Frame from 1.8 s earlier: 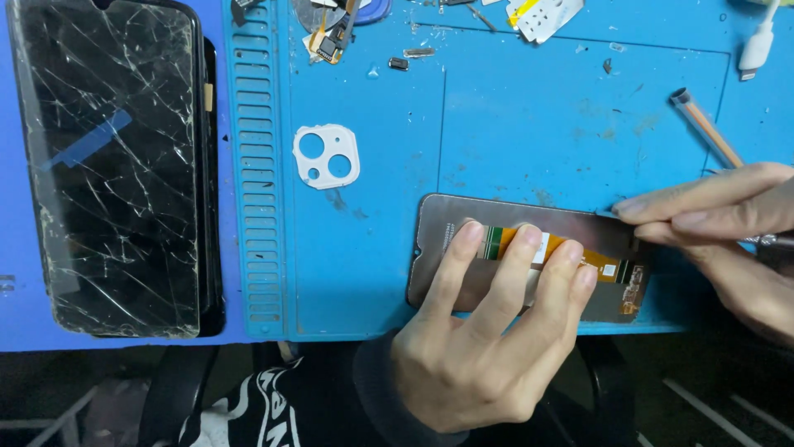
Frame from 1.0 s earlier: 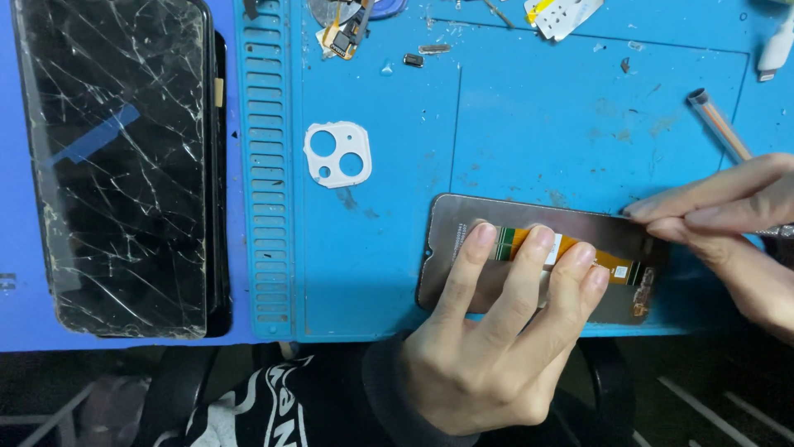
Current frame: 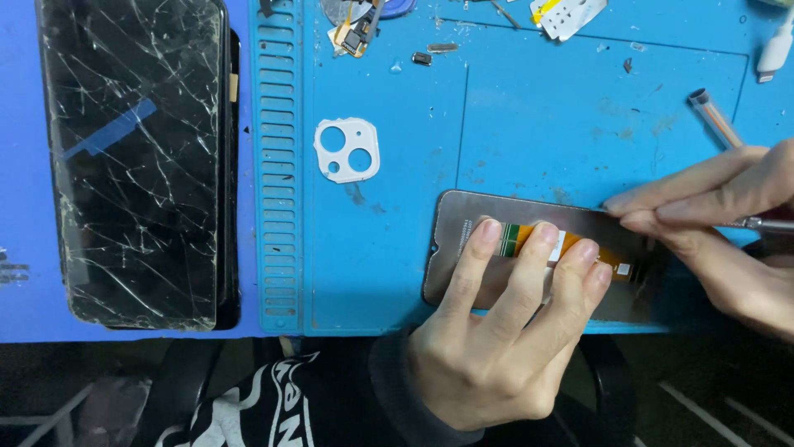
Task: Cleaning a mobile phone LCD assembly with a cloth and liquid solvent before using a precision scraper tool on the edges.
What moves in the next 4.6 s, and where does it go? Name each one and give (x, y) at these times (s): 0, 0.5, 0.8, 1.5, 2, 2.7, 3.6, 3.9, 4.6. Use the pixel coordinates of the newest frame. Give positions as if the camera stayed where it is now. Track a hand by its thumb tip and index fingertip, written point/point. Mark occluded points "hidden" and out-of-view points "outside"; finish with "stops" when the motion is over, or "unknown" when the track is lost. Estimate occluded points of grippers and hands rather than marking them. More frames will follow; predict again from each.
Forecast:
metal precision scraper knife: (737, 222) (732, 215) (731, 216) (754, 225) (754, 226) (726, 215) (762, 224) (748, 219) (766, 229)
right hand: (658, 222)/(649, 221) (650, 210)/(658, 215) (654, 215)/(646, 221) (660, 218)/(668, 227) (656, 222)/(655, 227) (659, 221)/(656, 226) (670, 223)/(659, 226) (651, 220)/(647, 210) (673, 216)/(668, 223)

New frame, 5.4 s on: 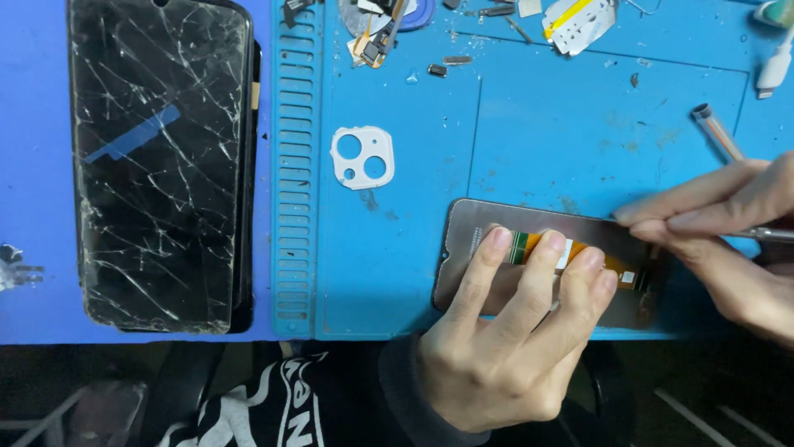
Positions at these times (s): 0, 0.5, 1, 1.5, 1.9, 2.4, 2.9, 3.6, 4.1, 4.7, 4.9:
metal precision scraper knife: (747, 232) (769, 232) (759, 222) (746, 221) (769, 220) (759, 234) (775, 258) (755, 250) (766, 251) (746, 230) (758, 233)
left hand: (594, 289)/(595, 262) (591, 292)/(600, 262) (586, 291)/(599, 263) (590, 289)/(598, 263) (590, 293)/(608, 261) (585, 290)/(611, 263) (585, 294)/(614, 265) (592, 295)/(607, 268) stops
right hand: (661, 221)/(676, 226) (669, 222)/(691, 236) (666, 224)/(662, 209) (665, 217)/(670, 219) (700, 221)/(684, 223) (702, 228)/(683, 223) (686, 228)/(692, 236) (677, 234)/(670, 242) (666, 232)/(652, 245) (666, 228)/(656, 236) (671, 230)/(654, 235)

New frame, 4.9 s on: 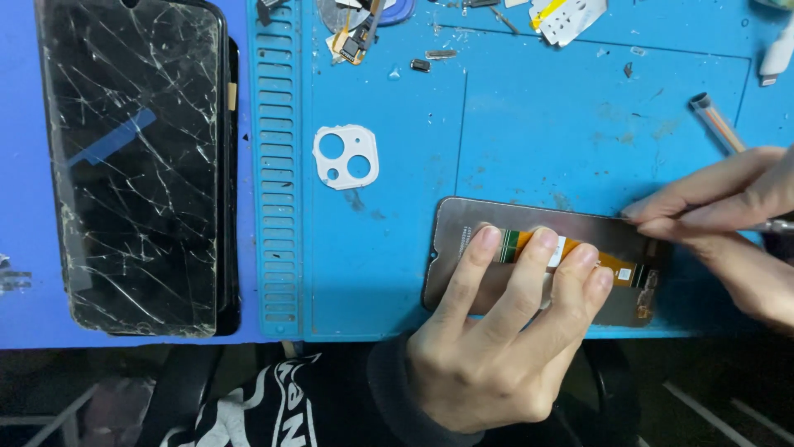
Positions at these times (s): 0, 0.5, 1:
right hand: (670, 224)/(652, 229) (663, 224)/(659, 237) (666, 226)/(667, 236)

